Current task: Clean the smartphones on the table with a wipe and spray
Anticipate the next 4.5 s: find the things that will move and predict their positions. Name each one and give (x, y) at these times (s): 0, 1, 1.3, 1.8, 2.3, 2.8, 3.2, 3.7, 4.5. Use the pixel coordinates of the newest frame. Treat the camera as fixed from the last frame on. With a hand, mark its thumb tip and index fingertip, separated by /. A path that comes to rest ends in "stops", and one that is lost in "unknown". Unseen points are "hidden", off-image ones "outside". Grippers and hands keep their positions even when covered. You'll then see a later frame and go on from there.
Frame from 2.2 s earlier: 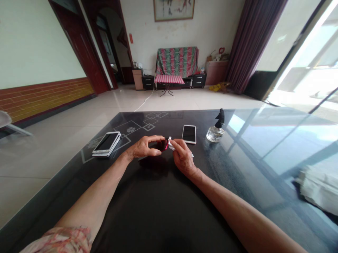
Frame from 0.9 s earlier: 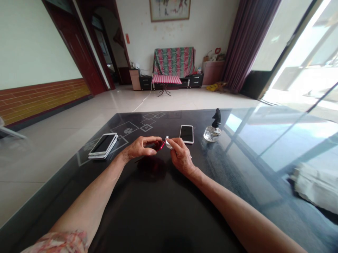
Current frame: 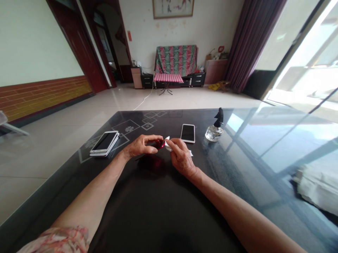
dark smartphone with red edges: (155, 143) (158, 154) (157, 155) (156, 155) (149, 152) (147, 151) (149, 150) (148, 150) (149, 147)
white wipe: (168, 144) (187, 152) (190, 155) stops
left hand: (156, 151)/(163, 138) (159, 162)/(166, 151) (156, 162)/(165, 155) (153, 162)/(162, 150) (135, 149)/(139, 140) (145, 158)/(145, 147) (141, 153)/(144, 147) stops
right hand: (174, 149)/(164, 140) (178, 159)/(168, 145) (168, 161)/(164, 147) (169, 161)/(164, 145) (161, 158)/(160, 145) (152, 165)/(157, 152) (152, 161)/(158, 149) (159, 152)/(158, 147) (159, 154)/(157, 150)

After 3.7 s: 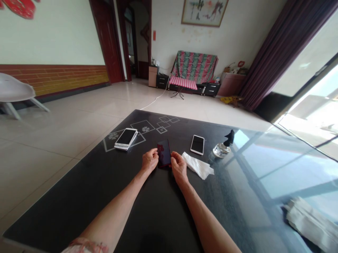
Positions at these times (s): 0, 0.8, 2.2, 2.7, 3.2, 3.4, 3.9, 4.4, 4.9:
dark smartphone with red edges: (164, 153) (165, 151) (198, 144) stops
left hand: (156, 153)/(158, 149) (157, 152)/(157, 149) (191, 143)/(193, 143) (192, 143)/(193, 143) (192, 144)/(191, 147) (194, 145)/(193, 149) (192, 142)/(191, 139) (130, 142)/(117, 135) (130, 144)/(120, 138)
right hand: (172, 157)/(171, 152) (173, 159)/(171, 155) (205, 150)/(202, 148) (206, 150)/(203, 147) (201, 155)/(203, 147) (203, 155)/(205, 147) (204, 155)/(204, 147) (168, 144)/(164, 136) (138, 132)/(138, 128)

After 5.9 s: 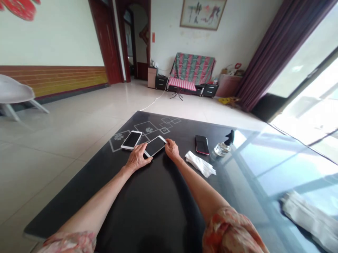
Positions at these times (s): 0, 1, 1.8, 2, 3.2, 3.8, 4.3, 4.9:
white wipe: (201, 164) (200, 163) (200, 162) (195, 158) (189, 152) (192, 161) (189, 151) (192, 161)
white smartphone: (155, 146) (179, 154) (180, 155) (180, 155) (178, 153) stops
left hand: (151, 156)/(148, 143) (180, 166)/(172, 151) (182, 168)/(175, 152) (181, 166)/(176, 152) (179, 163)/(175, 155) stops
right hand: (168, 144)/(166, 140) (189, 162)/(188, 157) (191, 155)/(188, 152) (188, 152)/(184, 147) (176, 145)/(173, 145) (176, 152)/(173, 153) (176, 143)/(173, 143) (176, 152)/(173, 154)

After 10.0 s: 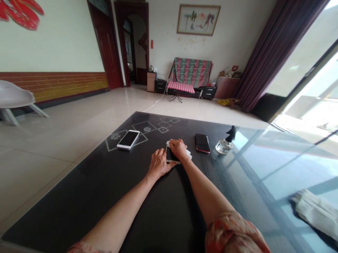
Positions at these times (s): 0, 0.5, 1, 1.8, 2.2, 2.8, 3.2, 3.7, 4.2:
white wipe: (185, 151) (186, 154) (186, 153) (187, 152) (187, 152) (188, 152) (190, 156) (191, 150) (195, 159)
right hand: (171, 143)/(168, 144) (170, 147)/(166, 146) (170, 144)/(166, 145) (172, 145)/(169, 146) (172, 144)/(169, 145) (172, 145)/(169, 147) (174, 149)/(171, 149) (177, 141)/(174, 143) (181, 150)/(177, 151)

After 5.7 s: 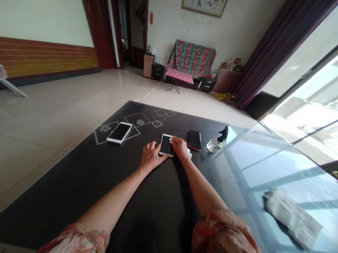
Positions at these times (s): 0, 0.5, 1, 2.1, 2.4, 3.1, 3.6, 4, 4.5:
white wipe: (186, 150) (187, 154) (184, 154) (181, 154) (177, 144) (179, 154) (179, 147) stops
right hand: (173, 140)/(170, 142) (173, 144)/(169, 146) (170, 145)/(167, 147) (164, 147)/(161, 148) (164, 136)/(162, 139) (164, 146)/(161, 149) (164, 140)/(162, 142) (166, 136)/(163, 139) (165, 139)/(163, 142)

